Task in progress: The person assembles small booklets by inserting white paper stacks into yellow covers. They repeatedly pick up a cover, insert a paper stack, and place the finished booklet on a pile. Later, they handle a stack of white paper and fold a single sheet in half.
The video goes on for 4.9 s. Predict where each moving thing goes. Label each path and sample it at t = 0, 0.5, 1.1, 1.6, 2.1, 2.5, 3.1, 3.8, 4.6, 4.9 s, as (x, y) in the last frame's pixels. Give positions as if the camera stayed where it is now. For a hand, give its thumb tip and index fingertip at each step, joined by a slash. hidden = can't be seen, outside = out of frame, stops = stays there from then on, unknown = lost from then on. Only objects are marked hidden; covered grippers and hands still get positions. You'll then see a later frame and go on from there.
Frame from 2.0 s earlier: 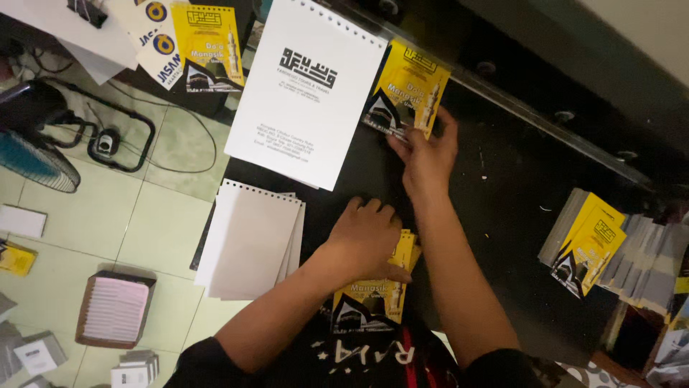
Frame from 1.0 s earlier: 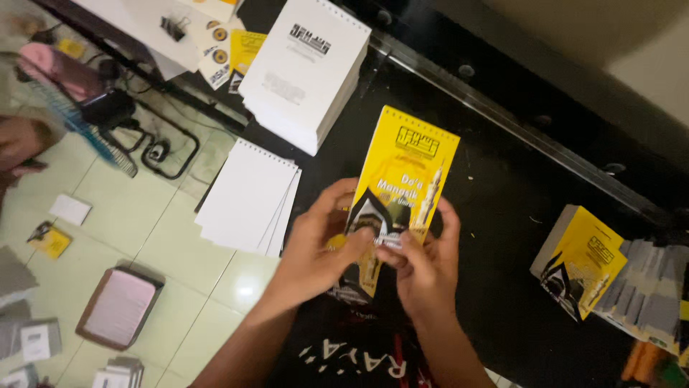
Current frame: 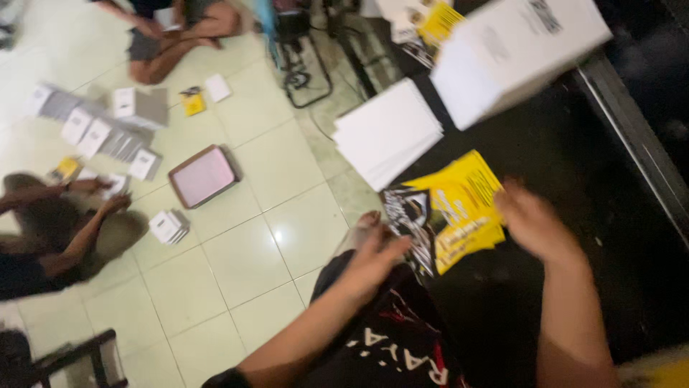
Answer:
stack of punched yellow booklets: (444, 213) (437, 246) (521, 272) (536, 297) (533, 290) (530, 289) (524, 295) (520, 301) (517, 296) (534, 307)
left hand: (409, 236)/(402, 214) (423, 277)/(403, 242) (484, 286)/(498, 221) (510, 314)/(512, 236) (484, 298)/(511, 236) (485, 297)/(495, 245) (483, 300)/(493, 254) (504, 326)/(540, 280) outside/(610, 327) outside/(606, 289)
right hand: (501, 198)/(504, 198) (470, 249)/(487, 225) (516, 311)/(582, 273) (522, 356)/(635, 303) (540, 350)/(627, 280) (618, 376)/(594, 278) (602, 364)/(585, 274) (504, 311)/(536, 274) (526, 304)/(545, 282) (513, 318)/(545, 289)

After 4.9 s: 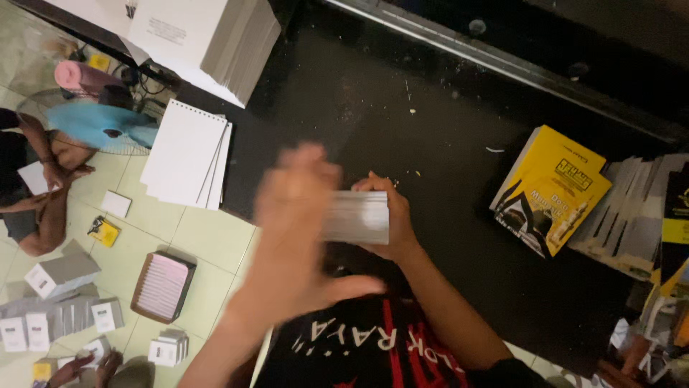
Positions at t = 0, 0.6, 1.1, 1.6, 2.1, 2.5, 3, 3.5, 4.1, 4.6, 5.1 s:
stack of punched yellow booklets: (350, 218) (344, 218) (286, 210) (259, 183) (267, 189) stops
thick stack of white-backed booklets: (624, 210) (624, 210) (624, 210) (624, 210) (624, 210) (643, 241) (671, 250) (676, 259) (591, 363) (498, 316) (476, 297)
stack of black and blue booklets: (677, 221) (677, 221) (677, 221) (677, 221) (677, 221) outside (682, 219) (674, 225) (630, 235) stops
left hand: (373, 294)/(329, 176) (329, 254)/(314, 186) (286, 238)/(259, 195) (248, 218)/(240, 206) (231, 233)/(211, 225) (660, 249)/(607, 198) (669, 251)/(657, 221) (672, 254)/(657, 223) (535, 233)/(542, 304) (436, 276)/(450, 272) (421, 311)/(465, 242)
right hand: (348, 238)/(362, 193) (343, 243)/(361, 193) (303, 214)/(267, 187) (250, 221)/(230, 191) outside outside outside outside outside (510, 381)/(511, 358) (457, 330)/(541, 286)

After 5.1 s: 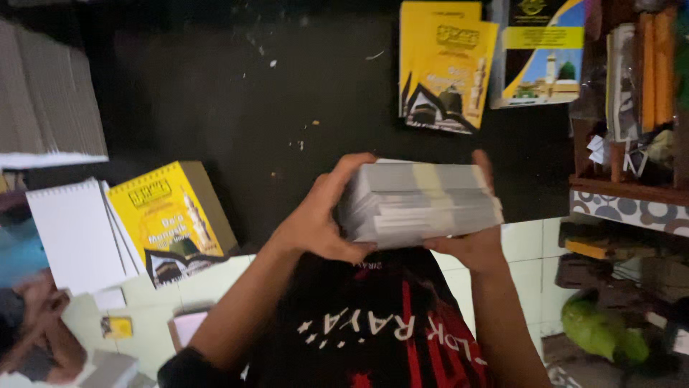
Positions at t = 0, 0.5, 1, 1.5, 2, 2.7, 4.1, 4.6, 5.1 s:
thick stack of white-backed booklets: (420, 203) (426, 193) (424, 191) (421, 183) (514, 195) (517, 182) stops
thin white paper stack: hidden hidden hidden hidden hidden hidden (390, 178) (369, 178) (242, 113)
left hand: (371, 247)/(377, 158) (388, 223)/(365, 117) (395, 229)/(373, 122) (400, 221)/(385, 139) (534, 200)/(525, 141) (541, 219)/(546, 156) (346, 205)/(344, 187) (333, 178)/(327, 175) (209, 159)/(193, 133)
right hand: (425, 240)/(482, 154) (485, 176)/(492, 145) (469, 184)/(481, 144) (429, 220)/(470, 161) (514, 223)/(507, 222) (570, 229)/(590, 209) (396, 192)/(402, 170) (359, 178)/(368, 172) (284, 168)/(309, 114)

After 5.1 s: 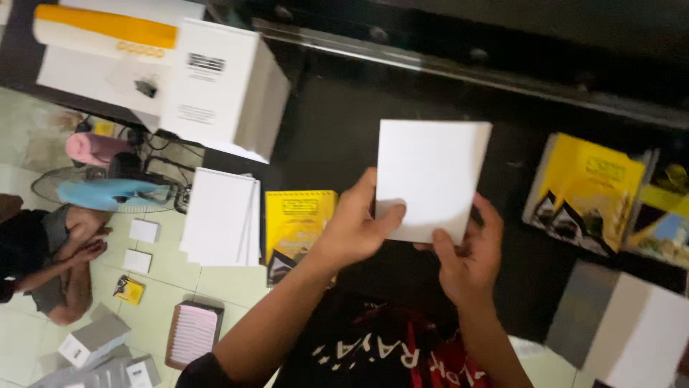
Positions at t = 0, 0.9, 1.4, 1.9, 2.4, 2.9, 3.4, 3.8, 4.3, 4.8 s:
thin white paper stack: (431, 180) (335, 82) (333, 83) (337, 81) (350, 113) (438, 188) (621, 279) outside (596, 269) (479, 206)
single white sheet: hidden hidden hidden hidden hidden hidden hidden (659, 322) (649, 342) (616, 321)
left hand: (400, 208)/(393, 184) (336, 214)/(315, 173) (337, 215)/(323, 175) (338, 216)/(324, 176) (338, 164)/(310, 120) (453, 236)/(428, 183) (627, 348)/(598, 263) outside/(676, 313) (598, 302)/(591, 259) (508, 267)/(477, 211)
right hand: (440, 233)/(475, 197) (340, 117)/(359, 99) (339, 113)/(362, 98) (341, 115)/(364, 98) (366, 169)/(395, 140) (475, 267)/(470, 216) (622, 323)/(608, 318) outside/(686, 363) outside (473, 278)/(490, 234)

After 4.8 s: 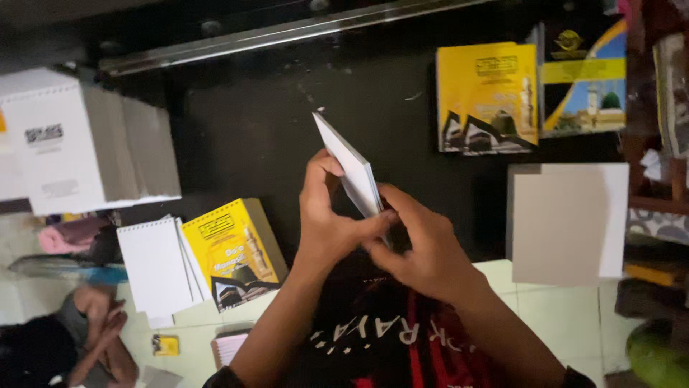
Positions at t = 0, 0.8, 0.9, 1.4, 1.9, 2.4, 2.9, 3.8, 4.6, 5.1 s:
thin white paper stack: (351, 172) (359, 199) (366, 211) (361, 195) (242, 155) (205, 103) (205, 94) (176, 167) (376, 207) (453, 192)
single white sheet: hidden hidden hidden hidden hidden hidden hidden hidden (409, 207) (512, 217)
left hand: (394, 223)/(347, 179) (347, 202)/(340, 196) (352, 205)/(343, 201) (348, 203)/(337, 199) (229, 179)/(209, 162) (218, 222)/(170, 194) (232, 231)/(199, 196) (185, 206)/(149, 177) (392, 271)/(353, 205) (472, 250)/(439, 194)
right hand: (374, 243)/(379, 194) (363, 200)/(366, 197) (365, 201)/(371, 200) (368, 204)/(375, 178) (286, 182)/(297, 138) (223, 129)/(238, 106) (221, 120)/(237, 95) (232, 243)/(239, 203) (389, 249)/(405, 248) (585, 229)/(567, 226)

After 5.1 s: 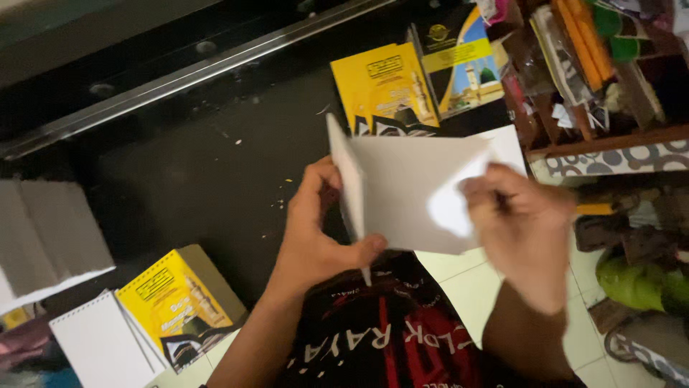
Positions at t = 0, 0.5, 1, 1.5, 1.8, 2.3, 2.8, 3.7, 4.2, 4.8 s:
thin white paper stack: (349, 189) (299, 187) (254, 212) (265, 209) (266, 200) (272, 204) (250, 206) (110, 153) stops
single white sheet: (422, 194) (451, 195) (460, 197) (469, 186) stops
left hand: (380, 237)/(339, 194) (342, 217)/(295, 191) (307, 236)/(247, 217) (318, 243)/(255, 217) (298, 238)/(232, 223) (261, 218)/(249, 216) (240, 237)/(229, 228) (138, 285)/(82, 273) (180, 286)/(140, 258) (185, 284)/(142, 258)
right hand: (475, 188)/(461, 190) (422, 209)/(443, 151) (388, 246)/(389, 197) (370, 269)/(369, 201) (308, 225)/(313, 220) (281, 208)/(282, 203) (285, 231)/(292, 189) (139, 174)/(146, 144) (133, 167)/(143, 133) (131, 168)/(142, 132)

